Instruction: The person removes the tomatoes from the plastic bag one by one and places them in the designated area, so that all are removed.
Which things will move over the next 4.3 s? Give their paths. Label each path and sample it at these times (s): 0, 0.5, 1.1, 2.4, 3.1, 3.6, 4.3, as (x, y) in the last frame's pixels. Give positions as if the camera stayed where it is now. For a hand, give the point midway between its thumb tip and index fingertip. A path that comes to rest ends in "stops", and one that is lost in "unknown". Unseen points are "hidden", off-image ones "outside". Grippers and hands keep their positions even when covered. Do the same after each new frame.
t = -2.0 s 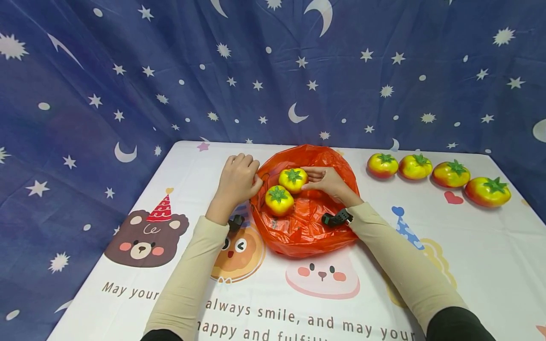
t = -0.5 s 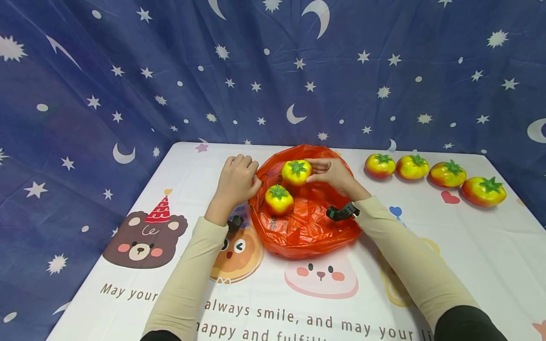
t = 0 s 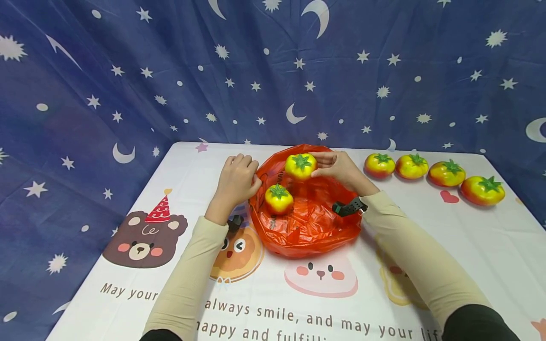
yellow-red tomato: (300, 167) (313, 159) (335, 154) (392, 150) (428, 151) (441, 158) (440, 170)
right hand: (309, 164) (322, 158) (344, 153) (404, 146) (442, 149) (452, 156) (451, 169)

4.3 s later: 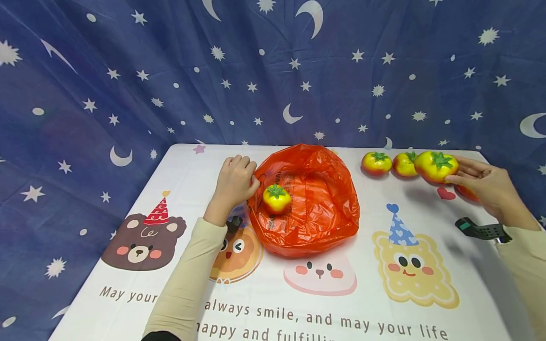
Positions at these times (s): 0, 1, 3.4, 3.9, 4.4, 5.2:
yellow-red tomato: (436, 167) (426, 179) hidden hidden hidden (424, 187)
right hand: (446, 166) (437, 179) unknown

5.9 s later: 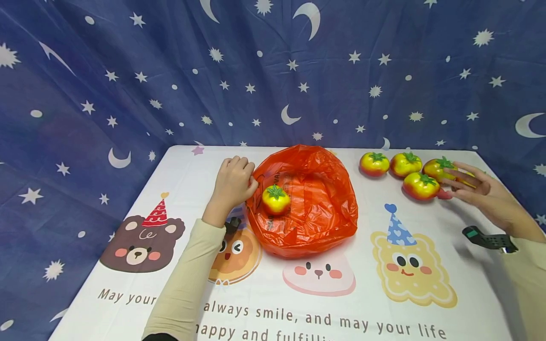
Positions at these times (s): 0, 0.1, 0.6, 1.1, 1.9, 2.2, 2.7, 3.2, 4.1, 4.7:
right hand: (451, 179) (450, 176) (430, 165) (405, 158) (361, 159) (347, 159) (326, 163) (309, 168) (287, 177) (277, 185)

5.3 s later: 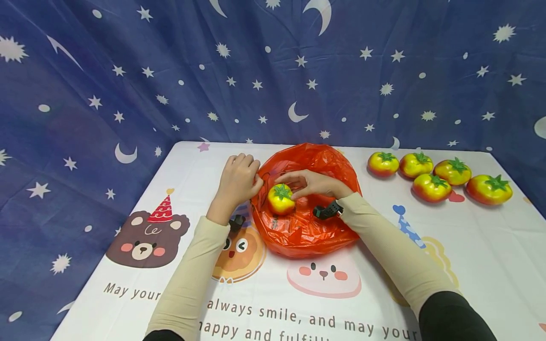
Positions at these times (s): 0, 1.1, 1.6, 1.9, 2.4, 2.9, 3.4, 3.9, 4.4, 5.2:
yellow-red tomato: (282, 199) (280, 200) (279, 200) (279, 199) (278, 198) (281, 196) (282, 193) (286, 187) (293, 180) (313, 168)
right hand: (281, 189) (283, 190) (282, 191) (282, 192) (282, 191) (283, 189) (284, 186) (288, 182) (295, 174) (317, 162)

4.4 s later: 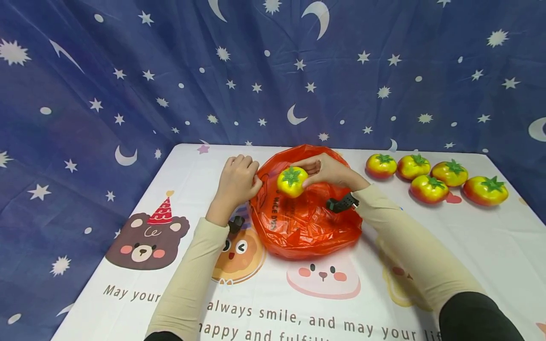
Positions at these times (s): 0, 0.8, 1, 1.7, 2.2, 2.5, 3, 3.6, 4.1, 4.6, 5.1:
yellow-red tomato: (293, 182) (312, 169) (318, 169) (347, 162) (366, 162) (376, 163) (395, 162) (419, 163) (436, 169) (453, 176) (470, 186)
right hand: (295, 176) (316, 164) (321, 162) (351, 156) (371, 155) (381, 156) (402, 157) (428, 158) (444, 164) (459, 174) (479, 183)

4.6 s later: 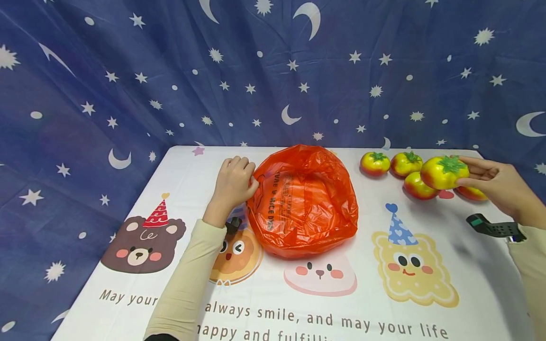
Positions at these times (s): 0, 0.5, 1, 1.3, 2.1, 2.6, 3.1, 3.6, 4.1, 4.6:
yellow-red tomato: (444, 172) (462, 181) (470, 189) (470, 192) (467, 200) (462, 203) stops
right hand: (451, 170) (470, 178) (480, 186) (481, 191) (478, 199) (477, 200) unknown

